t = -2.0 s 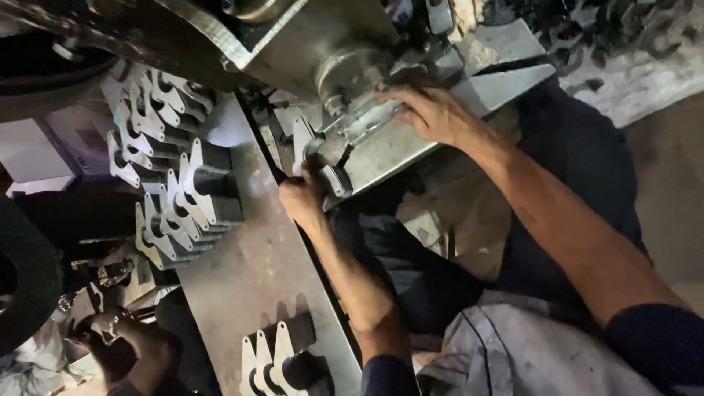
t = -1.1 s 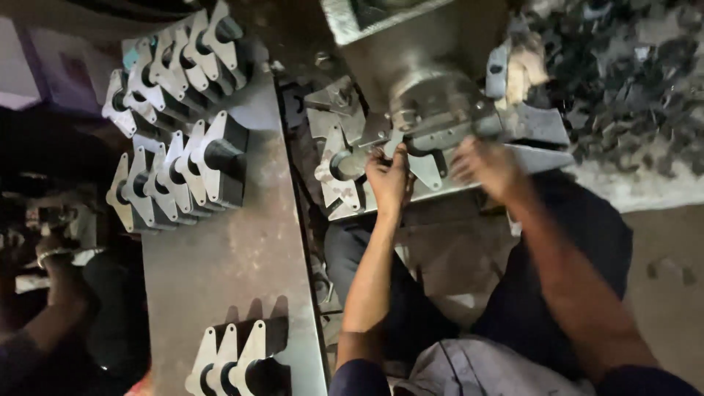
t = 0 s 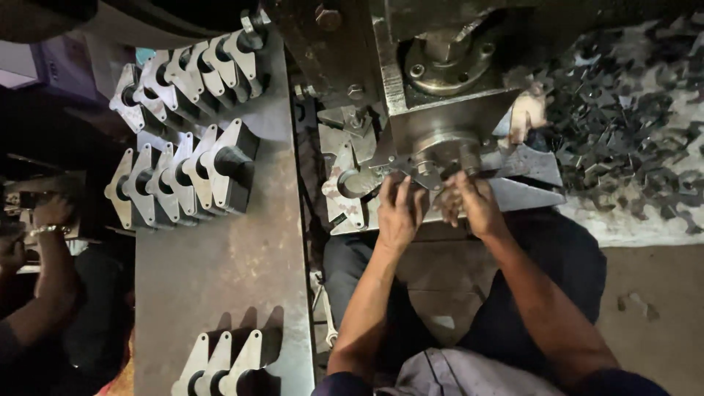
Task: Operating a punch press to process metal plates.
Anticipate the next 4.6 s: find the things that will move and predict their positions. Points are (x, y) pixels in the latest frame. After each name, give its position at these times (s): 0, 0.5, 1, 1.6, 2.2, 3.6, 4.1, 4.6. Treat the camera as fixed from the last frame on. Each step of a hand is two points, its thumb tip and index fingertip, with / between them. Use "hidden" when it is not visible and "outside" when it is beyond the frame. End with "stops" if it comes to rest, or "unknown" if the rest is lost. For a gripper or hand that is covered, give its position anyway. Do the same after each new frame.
notched metal plate: (427, 179) (424, 181) (434, 170) (427, 177) (438, 168) hidden hidden hidden
notched metal plate: (334, 187) (334, 187) (334, 187) (337, 177) (324, 167) (407, 184) (406, 184) (414, 186)
left hand: (415, 190)/(404, 177) (417, 185)/(423, 182) (353, 186)/(343, 174) (333, 182)/(319, 201) (319, 179)/(309, 194) (402, 231)/(403, 233) (391, 223)/(383, 208) (400, 178)/(406, 176)
right hand: (466, 173)/(444, 185) (462, 213)/(451, 211) (440, 194)/(439, 190) (437, 193)/(439, 170) (460, 183)/(451, 178) (425, 202)/(420, 215) (422, 196)/(418, 209) (462, 182)/(443, 169)

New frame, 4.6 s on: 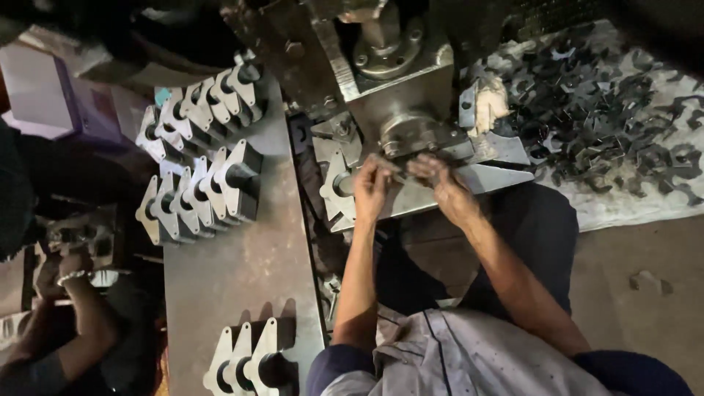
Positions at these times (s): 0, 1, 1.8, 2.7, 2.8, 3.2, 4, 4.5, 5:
notched metal plate: (399, 173) (414, 162) (450, 148) hidden hidden hidden hidden hidden hidden
notched metal plate: (330, 189) (330, 189) (389, 186) (389, 165) (392, 166) (390, 174) (403, 170) (410, 164) (407, 162)
left hand: (386, 167)/(391, 165) (329, 193)/(314, 205) (389, 191)/(389, 197) (387, 205)/(384, 205) (391, 217)/(391, 212) (391, 193)/(374, 178) (400, 193)/(405, 188) (335, 200)/(325, 198) (326, 191)/(320, 199)
right hand: (441, 163)/(424, 154) (431, 176)/(423, 174) (459, 145)/(456, 142) (409, 180)/(405, 189) (409, 177)/(404, 186) (411, 171)/(396, 195) (428, 182)/(415, 177) (423, 182)/(417, 180) (421, 172)/(431, 140)

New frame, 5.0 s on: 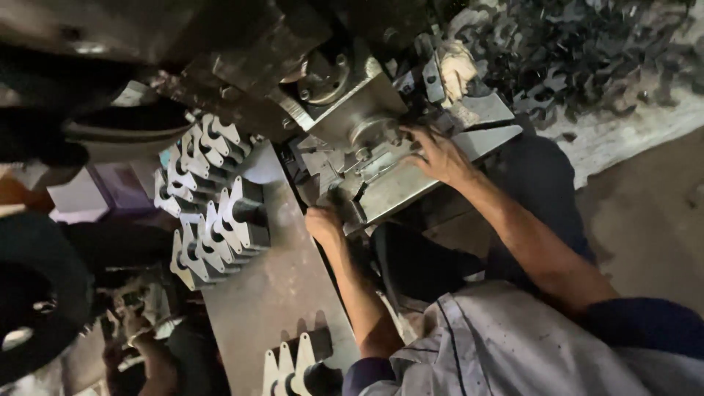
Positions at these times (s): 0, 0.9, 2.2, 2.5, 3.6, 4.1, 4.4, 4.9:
notched metal plate: (328, 187) (377, 174) (377, 165) (388, 172) (379, 165) (390, 154) (444, 124) hidden
notched metal plate: hidden (322, 202) (322, 202) (322, 202) (322, 202) (318, 193) (354, 204) (380, 168)
left hand: (326, 201)/(324, 210) (367, 165)/(371, 182) (371, 167)/(368, 166) (395, 182)/(397, 178) (327, 210)/(313, 210) (317, 205)/(318, 215) (354, 202)/(354, 218) (364, 159)/(365, 163)
right hand: (403, 163)/(404, 128) (397, 180)/(397, 185) (405, 155)/(390, 152) (398, 189)/(396, 194) (402, 171)/(389, 174) (397, 158)/(397, 131) (436, 119)/(431, 119) (392, 175)/(393, 181)

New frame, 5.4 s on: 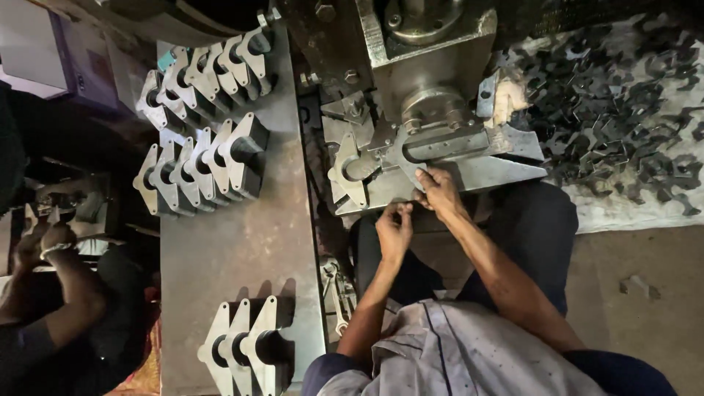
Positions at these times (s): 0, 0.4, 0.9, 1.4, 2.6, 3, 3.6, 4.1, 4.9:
notched metal plate: (398, 156) (405, 167) (406, 167) (420, 157) (517, 136) hidden hidden hidden hidden
notched metal plate: (338, 173) (338, 173) (338, 173) (338, 173) (397, 181) (398, 166) (400, 163) (413, 165) (413, 158)
left hand: (409, 204)/(405, 206) (406, 189)/(388, 172) (404, 166)/(408, 161) (399, 192)/(403, 186) (393, 183)/(391, 191) (392, 153)/(392, 170) (399, 197)/(389, 191) (403, 158)/(404, 160) (362, 178)/(353, 173)
right hand: (418, 172)/(415, 179) (440, 163)/(415, 184) (447, 181)/(433, 181) (441, 175)/(434, 169) (490, 137)/(484, 136) (421, 185)/(414, 192) (445, 154)/(411, 179) (461, 170)/(443, 167) (439, 169)/(432, 162)

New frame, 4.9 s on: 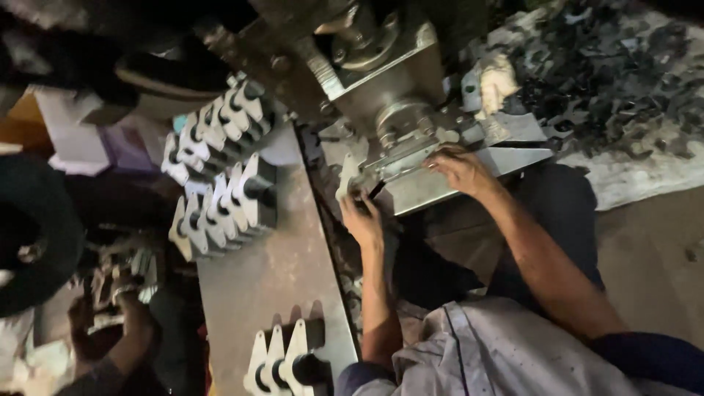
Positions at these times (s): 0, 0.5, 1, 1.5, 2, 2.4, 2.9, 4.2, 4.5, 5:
notched metal plate: (409, 161) (448, 142) hidden hidden hidden hidden hidden hidden hidden hidden
notched metal plate: (348, 181) (358, 190) (407, 177) (394, 167) (395, 159) (392, 160) (410, 168) (403, 158) (410, 158) (499, 105)
notched metal plate: hidden hidden (315, 212) (315, 212) (315, 212) (315, 212) (315, 212) (338, 183) (338, 185) (379, 178)
left hand: (366, 190)/(357, 187) (337, 187)/(336, 194) (392, 182)/(395, 196) (381, 164)/(385, 180) (403, 201)/(403, 204) (402, 208)/(399, 211) (399, 175)/(386, 160) (342, 193)/(329, 208) (337, 193)/(326, 207) (387, 177)/(387, 188)
right hand: (437, 166)/(428, 161) (442, 154)/(457, 130) unknown

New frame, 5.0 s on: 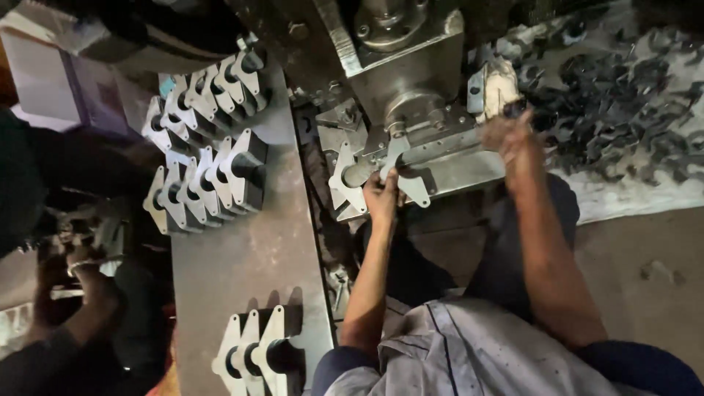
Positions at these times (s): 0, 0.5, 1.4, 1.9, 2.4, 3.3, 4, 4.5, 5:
notched metal plate: (396, 167) (395, 164) (422, 166) (419, 165) (428, 151) (436, 143) hidden hidden hidden
notched metal plate: (338, 181) (338, 181) (338, 181) (338, 181) (338, 181) (337, 174) (401, 164) (397, 159) (419, 162)
left hand: (394, 169)/(391, 180) (395, 154)/(395, 165) (410, 172)/(396, 155) (412, 180)/(410, 164) (385, 200)/(389, 196) (334, 181)/(324, 188) (395, 155)/(392, 164) (404, 202)/(404, 204) (413, 177)/(400, 159)
right hand: (512, 122)/(492, 124) (421, 173)/(416, 178) (456, 148)/(437, 161) (431, 190)/(426, 192) (425, 171)/(423, 169) (449, 151)/(439, 138) (417, 173)/(412, 179) (417, 170)/(411, 175) (447, 157)/(433, 169)

